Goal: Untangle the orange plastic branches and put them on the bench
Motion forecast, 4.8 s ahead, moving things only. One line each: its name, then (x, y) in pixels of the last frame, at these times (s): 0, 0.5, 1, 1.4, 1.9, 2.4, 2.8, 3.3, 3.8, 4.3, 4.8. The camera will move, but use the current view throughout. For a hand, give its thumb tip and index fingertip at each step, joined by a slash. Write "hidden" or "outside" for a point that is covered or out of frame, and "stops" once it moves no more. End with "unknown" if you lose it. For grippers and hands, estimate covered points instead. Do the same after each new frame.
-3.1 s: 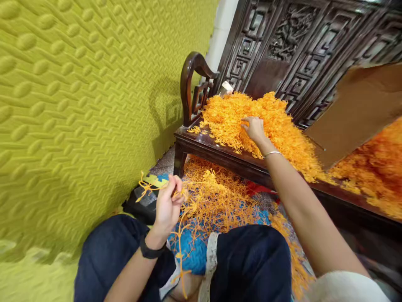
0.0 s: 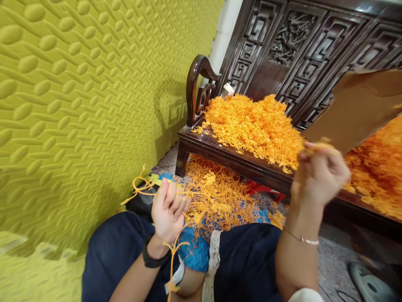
sparse orange plastic branch: (176, 195) (176, 192) (178, 193) (187, 187) (176, 191) (179, 192) (177, 193) (185, 191) (183, 198) (178, 195) (175, 189)
left hand: (165, 175)/(163, 206) (165, 168)/(169, 192) (173, 172)/(174, 198) (183, 172)/(183, 197) (172, 171)/(171, 198) (179, 173)/(178, 199) (177, 171)/(177, 197) (180, 172)/(180, 197) (177, 173)/(177, 200) (173, 171)/(176, 194) (163, 170)/(170, 190)
right hand: (315, 144)/(310, 147) (232, 127)/(232, 119) (206, 190)/(195, 175) (225, 166)/(225, 165) (261, 143)/(261, 144) (228, 125)/(230, 121) (217, 156)/(208, 153) (228, 171)/(228, 173) (297, 135)/(302, 133) (217, 128)/(221, 124) (203, 192)/(202, 173)

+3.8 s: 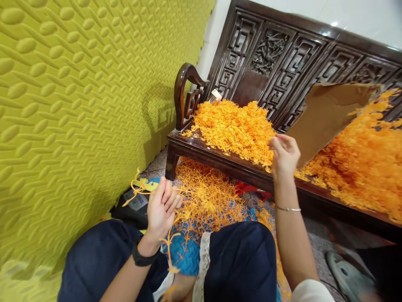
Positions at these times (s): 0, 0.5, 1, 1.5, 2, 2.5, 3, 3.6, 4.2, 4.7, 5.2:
sparse orange plastic branch: (171, 201) (166, 198) (164, 193) (180, 191) (163, 195) (156, 191) (162, 189) (171, 189) (180, 189) (173, 196) (173, 202)
left hand: (165, 177)/(165, 203) (161, 174)/(164, 198) (151, 174)/(158, 194) (174, 178)/(175, 202) (154, 175)/(155, 200) (142, 171)/(147, 193) (140, 171)/(141, 191) (153, 172)/(150, 192) (161, 172)/(163, 195) (161, 172)/(157, 199) (157, 176)/(148, 204)
right hand: (274, 138)/(278, 137) (206, 132)/(209, 128) (191, 194)/(191, 176) (218, 172)/(218, 172) (265, 155)/(266, 154) (217, 128)/(218, 123) (189, 194)/(175, 166) (201, 171)/(196, 171) (217, 167)/(215, 171) (221, 181)/(222, 187) (238, 186)/(241, 194)

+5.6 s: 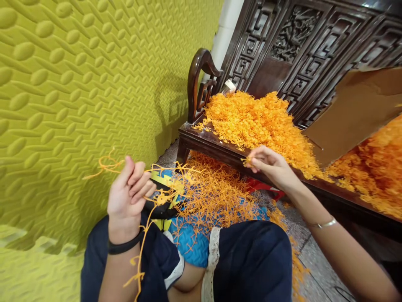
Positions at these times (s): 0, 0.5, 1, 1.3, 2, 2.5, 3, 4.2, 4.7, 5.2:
sparse orange plastic branch: (154, 189) (156, 182) (165, 182) (174, 182) (184, 171) (178, 185) (175, 183) (178, 187) (174, 184) (175, 184)
small orange plastic sprig: hidden hidden hidden hidden hidden hidden hidden (303, 132) (223, 127) hidden
left hand: (131, 160)/(129, 185) (137, 156)/(139, 176) (146, 158)/(150, 177) (157, 161)/(159, 181) (162, 165)/(168, 184) (162, 163)/(169, 184) (158, 166)/(166, 185) (163, 166)/(168, 186) (159, 164)/(164, 183) (163, 163)/(168, 183)
right hand: (251, 161)/(250, 159) (223, 126)/(224, 120) (189, 180)/(196, 160) (206, 163)/(208, 164) (214, 125)/(215, 131) (216, 122)/(217, 117) (198, 182)/(190, 181) (300, 133)/(308, 134) (219, 129)/(220, 125) (208, 181)/(209, 189)

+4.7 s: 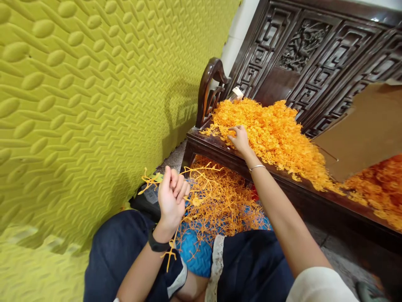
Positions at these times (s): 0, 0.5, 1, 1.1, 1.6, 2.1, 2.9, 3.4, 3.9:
sparse orange plastic branch: (183, 189) (185, 189) (188, 189) (189, 193) (201, 192) (185, 190) (192, 190) (194, 204) hidden
leafy orange plastic branch: (284, 225) (284, 225) (284, 225) (284, 225) (284, 225) (284, 225) (284, 225) (284, 225) (337, 284)
left hand: (169, 168)/(175, 188) (173, 167)/(178, 187) (176, 167)/(182, 188) (174, 167)/(181, 187) (185, 173)/(189, 196) (169, 166)/(175, 183) (202, 189)/(210, 179) (216, 220)/(223, 206) (204, 219)/(210, 205)
right hand: (227, 135)/(228, 131) (220, 188)/(220, 195) (208, 206)/(212, 207) (227, 197)/(229, 201) (285, 185)/(272, 195) (257, 150)/(265, 144) (270, 182)/(276, 170) outside (298, 271)/(299, 270)

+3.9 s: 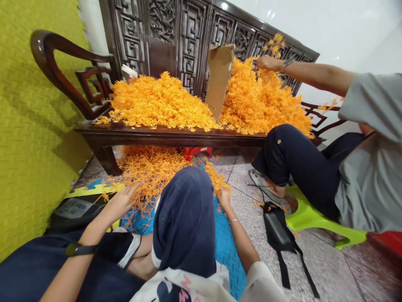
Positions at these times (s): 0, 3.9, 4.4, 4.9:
leafy orange plastic branch: (217, 179) hidden (201, 160) hidden

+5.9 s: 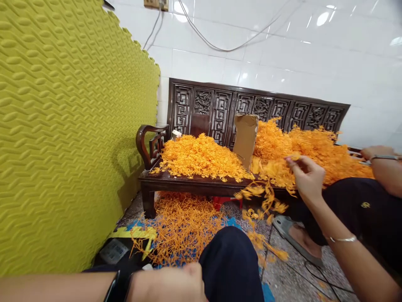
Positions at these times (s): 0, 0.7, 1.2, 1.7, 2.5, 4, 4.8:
leafy orange plastic branch: (267, 193) (256, 178) (204, 186) (189, 202) outside (185, 207) (157, 213)
left hand: (212, 276)/(197, 287) (217, 297)/outside unknown
right hand: (285, 160)/(284, 165) (263, 155)/(262, 156) (211, 167)/(214, 171) (198, 179)/(197, 170) (207, 225)/(204, 213) (208, 179)/(210, 182) (223, 145)/(227, 140)

